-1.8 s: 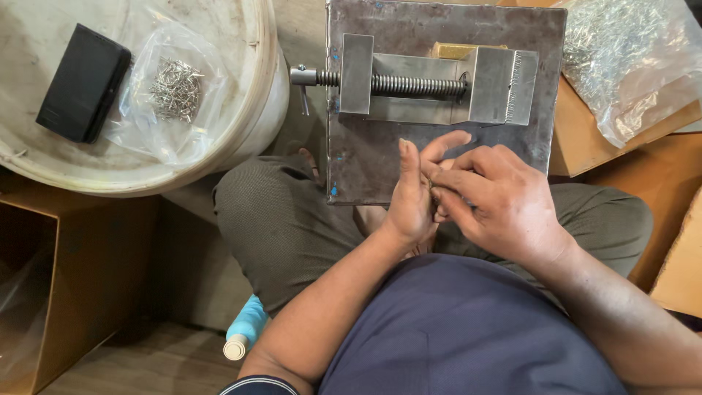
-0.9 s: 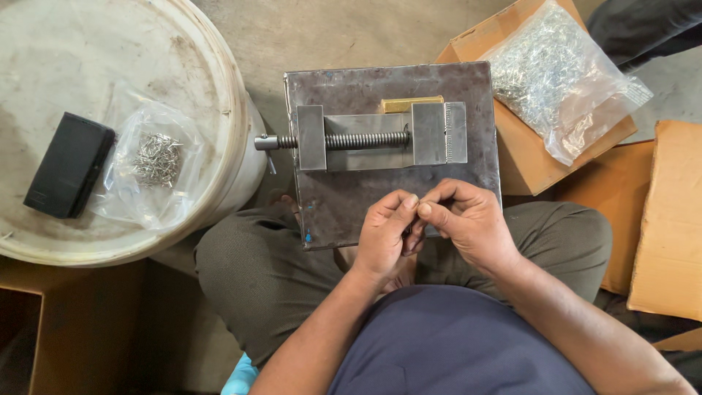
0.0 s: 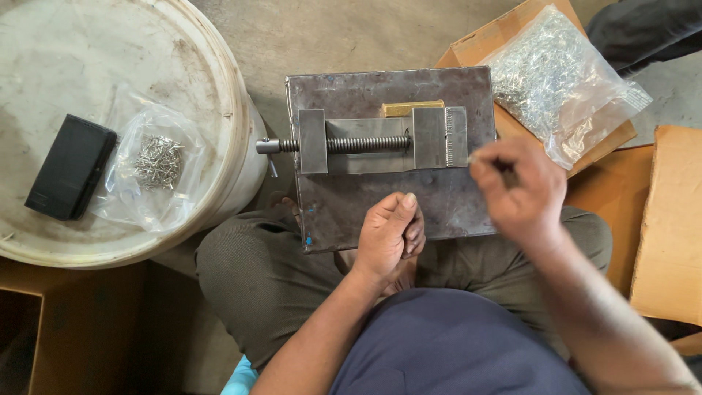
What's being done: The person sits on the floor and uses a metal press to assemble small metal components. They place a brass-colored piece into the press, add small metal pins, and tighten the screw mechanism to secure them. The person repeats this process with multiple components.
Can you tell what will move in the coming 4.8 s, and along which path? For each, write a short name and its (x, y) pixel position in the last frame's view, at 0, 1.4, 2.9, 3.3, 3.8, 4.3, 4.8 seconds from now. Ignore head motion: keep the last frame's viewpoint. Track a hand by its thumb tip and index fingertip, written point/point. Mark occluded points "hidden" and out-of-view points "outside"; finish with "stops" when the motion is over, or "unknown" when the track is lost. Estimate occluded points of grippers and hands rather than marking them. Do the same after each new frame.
small metal pin: (469, 160) (449, 136) (451, 169) (452, 169) (452, 169) hidden hidden
left hand: (407, 197)/(409, 221) (413, 200)/(416, 223) (413, 202)/(418, 225) (394, 197)/(412, 217) (386, 193)/(409, 211) (423, 192)/(427, 215) (495, 170)/(497, 164)
right hand: (475, 157)/(481, 153) (457, 136)/(463, 132) (456, 174)/(457, 164) (456, 174)/(459, 159) (457, 174)/(462, 166) (496, 193)/(493, 186) (540, 183)/(520, 180)

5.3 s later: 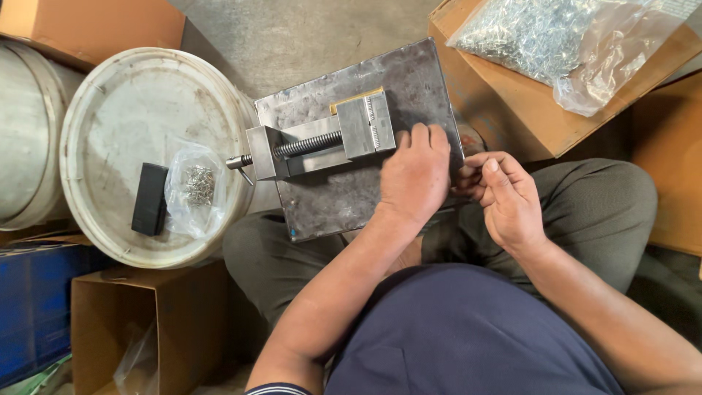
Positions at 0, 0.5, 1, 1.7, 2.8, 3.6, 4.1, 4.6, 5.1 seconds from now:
bunch of small metal pins: hidden (413, 152) (397, 172) stops
small metal pin: (364, 189) (364, 189) (364, 189) (364, 189) (387, 206) (366, 163) hidden hidden hidden
left hand: (434, 155)/(432, 142) (437, 180)/(441, 154) (236, 202)/(234, 198) (305, 202)/(300, 200) (387, 209)/(396, 216) (388, 163)/(325, 137) (388, 165)/(318, 134) (389, 165)/(316, 139) (389, 169)/(318, 140)
right hand: (491, 163)/(472, 163) (485, 162)/(469, 160) (392, 202)/(387, 181) (383, 229)/(375, 196) (397, 211)/(400, 202) (386, 166)/(380, 156) (400, 155)/(394, 143) (451, 166)/(449, 156) (436, 162)/(436, 152)

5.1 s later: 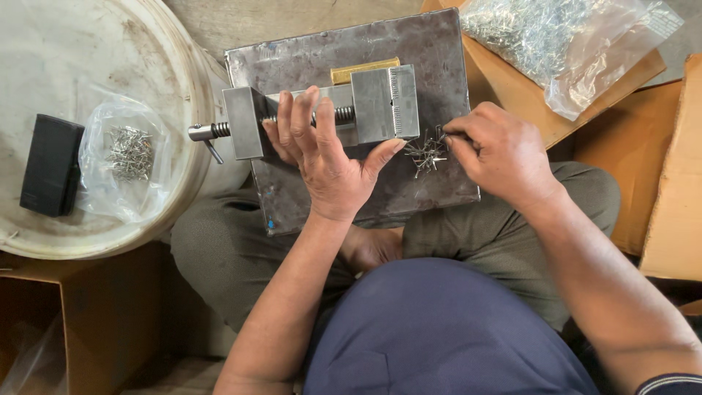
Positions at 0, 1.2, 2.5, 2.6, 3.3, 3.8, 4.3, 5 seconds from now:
small metal pin: hidden (415, 177) (402, 135) (401, 135) hidden hidden hidden hidden
left hand: (402, 144)/(326, 100) (415, 181)/(403, 169) (404, 142)/(338, 102) (406, 141)/(339, 102) (402, 133)/(334, 94) (401, 135)/(362, 104) (402, 133)/(383, 97) (373, 80)/(378, 39)
right hand: (449, 140)/(450, 129) (429, 174)/(437, 167) (414, 138)/(412, 126) (412, 142)/(408, 129) (446, 157)/(445, 147) (434, 156)/(437, 143) (430, 159)/(433, 143) (428, 163)/(430, 148)

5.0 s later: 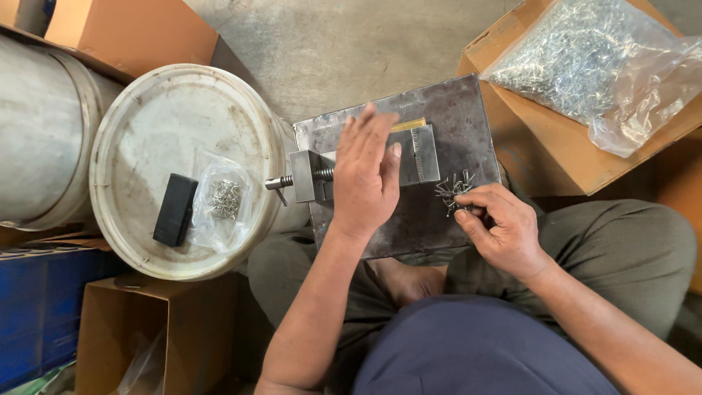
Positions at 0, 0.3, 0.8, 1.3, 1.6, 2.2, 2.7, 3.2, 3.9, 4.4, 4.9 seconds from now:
small metal pin: hidden hidden hidden hidden hidden hidden hidden hidden (453, 208) (447, 229) (452, 214)
left hand: (393, 148)/(394, 117) (397, 129)/(397, 107) (414, 129)/(409, 126) (401, 131)/(398, 111) (378, 151)/(371, 133) (400, 209)/(389, 197) (426, 235)/(417, 230) (429, 237)/(421, 228) (452, 220)/(466, 220) (446, 236)/(441, 250) (440, 243)/(444, 249)
right hand: (460, 212)/(461, 198) (460, 212)/(462, 199) (458, 216)/(460, 202) (458, 214)/(458, 200) (458, 210)/(460, 198) (490, 184)/(487, 177) (478, 173)/(477, 163) (477, 173)/(478, 166) (458, 211)/(462, 206) (459, 235)/(454, 224) (463, 217)/(460, 211)

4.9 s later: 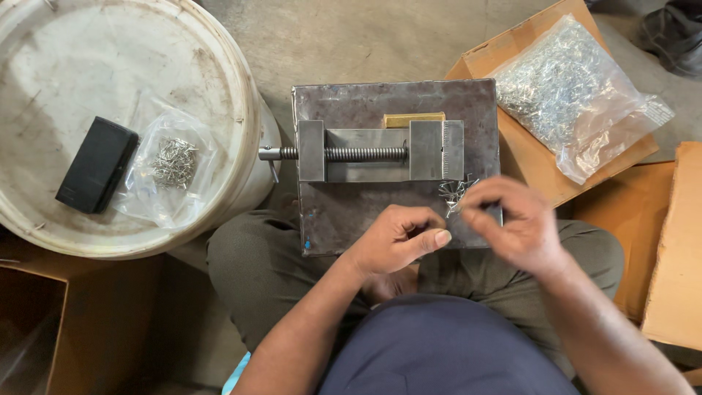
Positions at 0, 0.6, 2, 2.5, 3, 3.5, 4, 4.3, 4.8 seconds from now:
small metal pin: (458, 206) (442, 152) hidden hidden hidden hidden hidden hidden hidden
small metal pin: hidden hidden hidden hidden (448, 215) (462, 196) (445, 152) stops
left hand: (444, 234)/(441, 241) (447, 246)/(441, 234) (445, 234)/(435, 235) (449, 233)/(437, 234) (449, 228)/(452, 224) (450, 235)/(447, 221) (452, 239)/(449, 227) stops
right hand: (468, 210)/(468, 203) (452, 155)/(454, 148) (479, 175)/(479, 167) (472, 172)/(471, 163) (455, 211)/(460, 208) (471, 199)/(471, 191) (454, 153)/(458, 147) stops

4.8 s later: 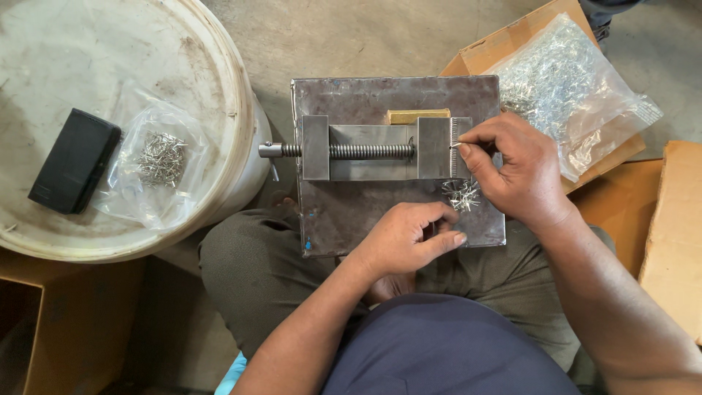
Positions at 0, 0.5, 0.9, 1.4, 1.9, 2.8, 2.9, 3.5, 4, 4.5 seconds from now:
steel vise screw with handle: (337, 150) (337, 150) (337, 150) (337, 150) (337, 150) (321, 138) (322, 138) (343, 142) (341, 141) (330, 142)
small metal pin: (454, 145) (455, 143) (456, 143) (485, 141) hidden hidden hidden hidden hidden hidden
left hand: (461, 241)/(455, 224) (463, 241)/(456, 226) (462, 241)/(456, 226) (459, 239)/(454, 224) (455, 230)/(446, 217) (267, 153)/(263, 127) (254, 149)/(257, 126) (270, 136)/(249, 99) (278, 166)/(264, 154) (268, 170)/(252, 143)
right hand: (464, 144)/(469, 140) (464, 143)/(468, 139) (465, 145)/(469, 141) (499, 142)/(501, 137) (481, 171)/(482, 164) (492, 164)/(494, 154) (489, 165)/(493, 154) (484, 170)/(489, 159) stops

